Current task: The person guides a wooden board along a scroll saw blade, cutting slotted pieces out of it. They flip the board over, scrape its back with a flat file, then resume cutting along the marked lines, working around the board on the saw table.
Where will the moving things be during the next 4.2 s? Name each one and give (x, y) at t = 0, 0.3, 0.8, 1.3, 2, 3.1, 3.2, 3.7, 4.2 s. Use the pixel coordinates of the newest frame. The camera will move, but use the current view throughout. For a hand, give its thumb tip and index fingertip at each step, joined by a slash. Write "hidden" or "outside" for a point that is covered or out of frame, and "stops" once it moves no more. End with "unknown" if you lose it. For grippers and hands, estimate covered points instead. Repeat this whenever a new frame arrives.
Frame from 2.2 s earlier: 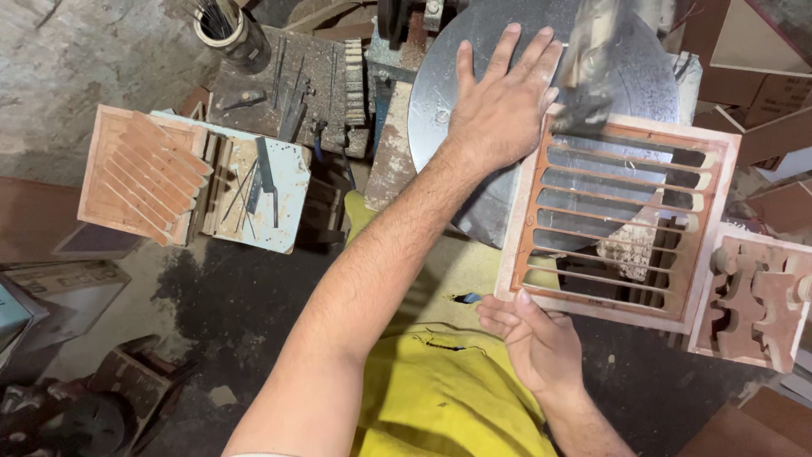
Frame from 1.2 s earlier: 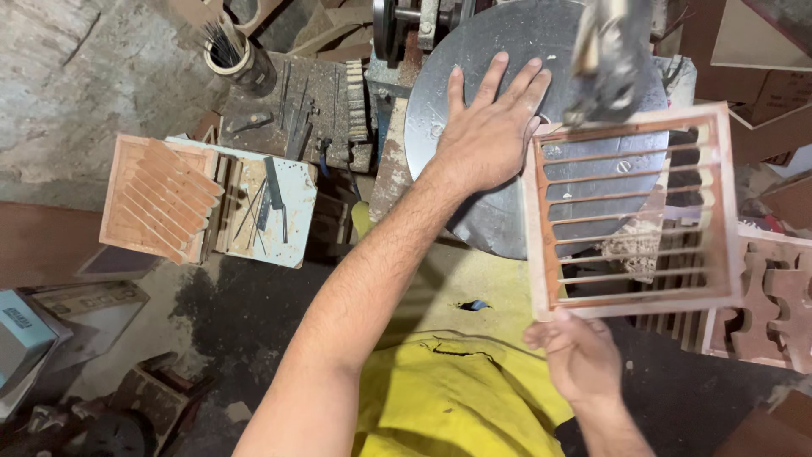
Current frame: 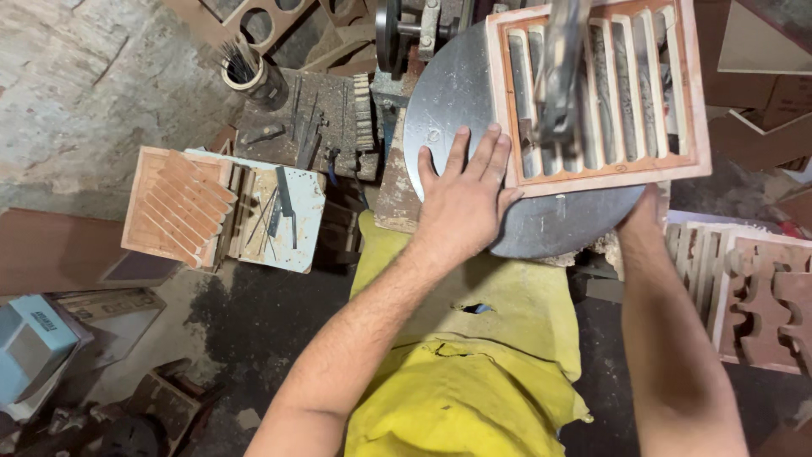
slotted wooden frame: (596, 95) (606, 118) (595, 137) (591, 140) (591, 140) (592, 139) (595, 136) (498, 188) (414, 171)
scroll saw upper arm with blade clamp: (561, 79) (561, 79) (561, 79) (564, 59) (598, 28) (606, 19) (606, 19) (606, 19) hidden
left hand: (517, 191)/(501, 138) (504, 193)/(500, 138) (504, 217)/(498, 159) (530, 161)/(523, 129) (547, 144)/(540, 136) (507, 215)/(481, 171) (510, 215)/(487, 174) (415, 311)/(402, 229) (371, 266)/(361, 216)
right hand: (646, 147)/(622, 149) (655, 131)/(641, 134) (767, 68)/(769, 60) outside (548, 81)/(614, 29) (694, 144)/(737, 121) (691, 171)/(704, 154) (637, 209)/(622, 181) (503, 224)/(514, 183)

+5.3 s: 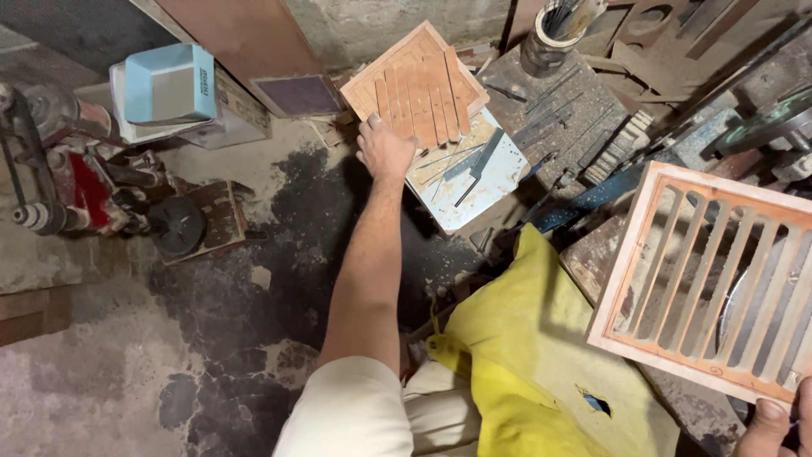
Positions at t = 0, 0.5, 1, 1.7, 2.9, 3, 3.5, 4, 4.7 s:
slotted wooden frame: (717, 279) (715, 285) (717, 285) (716, 289) (696, 271) (696, 271) (696, 271) (700, 273) (696, 290)
larger bunch of wooden strips: (406, 104) (406, 103) (413, 100) (399, 101) (747, 251) (749, 250) (746, 245) (686, 235) (683, 248)
smaller bunch of wooden strips: (444, 96) (444, 96) (444, 96) (444, 96) (444, 96) (444, 96) (444, 96) (444, 96) (441, 78)
left hand: (418, 138)/(374, 111) (423, 136)/(382, 110) (425, 133)/(376, 101) (415, 131)/(355, 101) (683, 292)/(679, 199) (690, 283)/(691, 193) (673, 288)/(684, 197) (531, 144)/(475, 110) (465, 112)/(420, 101)
right hand: (767, 400)/(806, 386) (769, 410)/(803, 393) (766, 408)/(801, 390) (758, 409)/(792, 396) (732, 379)/(780, 366) (731, 379)/(778, 367) (734, 380)/(782, 367) (742, 395)/(779, 382) (744, 405)/(784, 392)

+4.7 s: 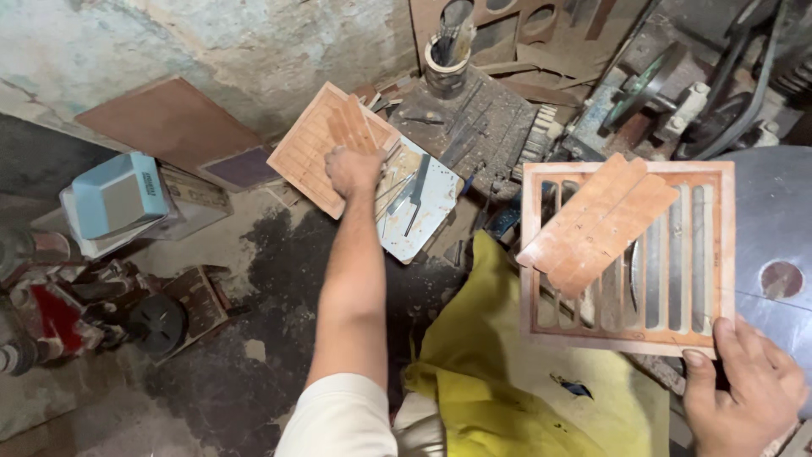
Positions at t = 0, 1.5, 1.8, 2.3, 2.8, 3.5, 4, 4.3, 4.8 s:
slotted wooden frame: (627, 258) (630, 260) (631, 261) (623, 258) (617, 317) outside outside outside outside
larger bunch of wooden strips: (599, 225) (620, 231) (605, 224) (591, 227) (580, 284) outside outside outside outside
smaller bunch of wooden strips: (353, 128) (658, 271) (663, 275) (658, 270) (643, 334) outside outside outside outside
left hand: (385, 151)/(342, 151) (594, 297)/(569, 226) (527, 221)/(528, 192) (507, 193)/(508, 168) (496, 242)/(502, 219) (682, 401)/(692, 372) outside/(806, 451) outside outside
right hand: (697, 355)/(724, 333) (659, 331)/(697, 306) (661, 331)/(698, 306) (662, 330)/(707, 306) (694, 396)/(713, 365) outside outside outside outside

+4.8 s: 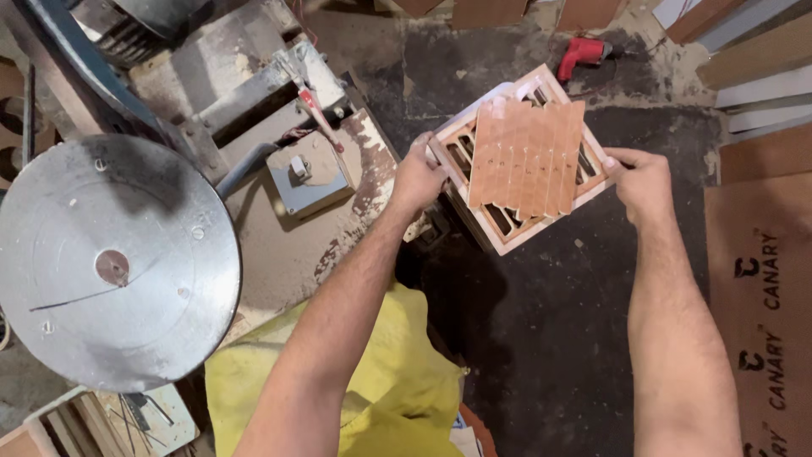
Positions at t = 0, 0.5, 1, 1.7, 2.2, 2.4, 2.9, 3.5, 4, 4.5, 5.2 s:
marked wooden board with CANARY print on its back: (18, 444) (18, 444) (18, 444) (18, 444) outside outside (113, 411) (126, 440) (176, 365) (226, 309) (228, 335)
flat metal file: (133, 396) (133, 396) (133, 396) (133, 396) (133, 396) (133, 396) (133, 396) (133, 396) (133, 396) (133, 396) (115, 387)
left hand: (447, 168)/(430, 125) (432, 194)/(406, 157) (275, 348)/(272, 335) outside outside outside outside outside outside/(155, 456) (157, 410)/(153, 415) (121, 391)/(131, 390)
right hand: (602, 155)/(600, 147) (649, 160)/(656, 150) (451, 227)/(453, 215) (288, 229)/(296, 212) (307, 211)/(318, 191) (294, 226)/(301, 208) outside outside (207, 348)/(213, 347) (234, 330)/(238, 325) (241, 350)/(245, 343)

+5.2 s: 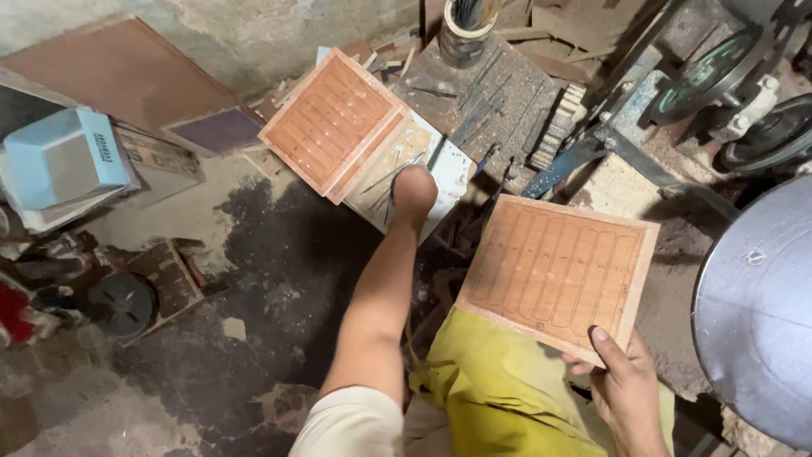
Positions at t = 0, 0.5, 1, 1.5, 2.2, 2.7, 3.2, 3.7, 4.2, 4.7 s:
marked wooden board with CANARY print on its back: (558, 278) (519, 266) (510, 314) (495, 319) (451, 283) (427, 303) (404, 269) (411, 264) (404, 259) (426, 261)
flat metal file: (434, 155) (431, 369) outside outside (565, 362) (513, 358) (439, 352) (472, 346) (508, 340) hidden
left hand: (434, 165)/(431, 169) (410, 297)/(407, 297) (451, 359)/(458, 362) (469, 303)/(472, 292) (414, 319)/(406, 251) (392, 355)/(377, 300) (382, 335)/(365, 287) (379, 337)/(361, 287) (381, 336)/(362, 287) (392, 332)/(373, 281)
right hand: (599, 333)/(586, 319) (583, 314)/(563, 300) (596, 329)/(575, 349) (553, 345)/(565, 313) (531, 321)/(531, 295) (439, 335)/(435, 329) (453, 276)/(444, 268) (428, 327)/(417, 309) (476, 270)/(471, 251) (436, 322)/(423, 304)

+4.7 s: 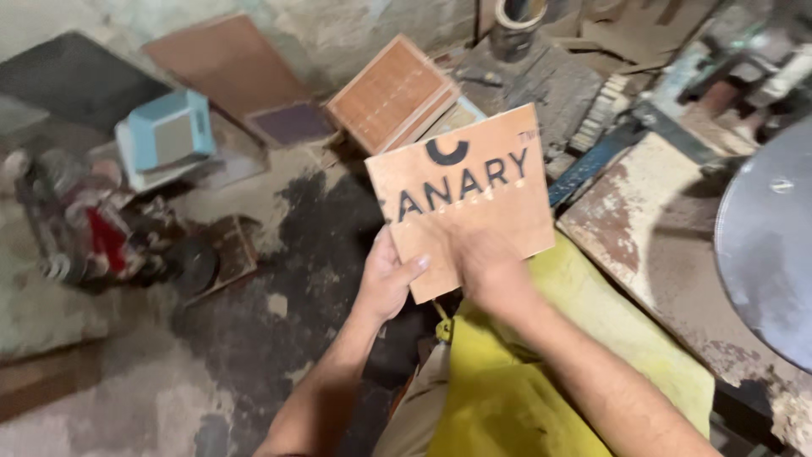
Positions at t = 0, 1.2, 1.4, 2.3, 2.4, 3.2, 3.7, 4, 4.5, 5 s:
marked wooden board with CANARY print on its back: (462, 202) (449, 189) (448, 185) (472, 197) (459, 196) (455, 206) (340, 200) (358, 226) (375, 236) (488, 211)
flat metal file: hidden (518, 228) (514, 229) (482, 242) (548, 168) (536, 164) (482, 217) (471, 193) (467, 169) (467, 169)
left hand: (426, 260)/(413, 217) (402, 250)/(393, 211) (400, 246)/(391, 205) (424, 249)/(416, 212) (421, 250)/(412, 212) (422, 257)/(413, 217) (327, 246)/(306, 215) (343, 259)/(327, 236) (360, 268)/(345, 243) (452, 260)/(471, 249)
right hand: (467, 257)/(456, 237) (532, 257)/(532, 241) (520, 258)/(517, 245) (498, 242)/(489, 222) (535, 207)/(537, 182) (534, 193)/(539, 185) (476, 227)/(484, 233) (464, 208)/(464, 206) (460, 206)/(460, 189) (587, 186)/(534, 188)

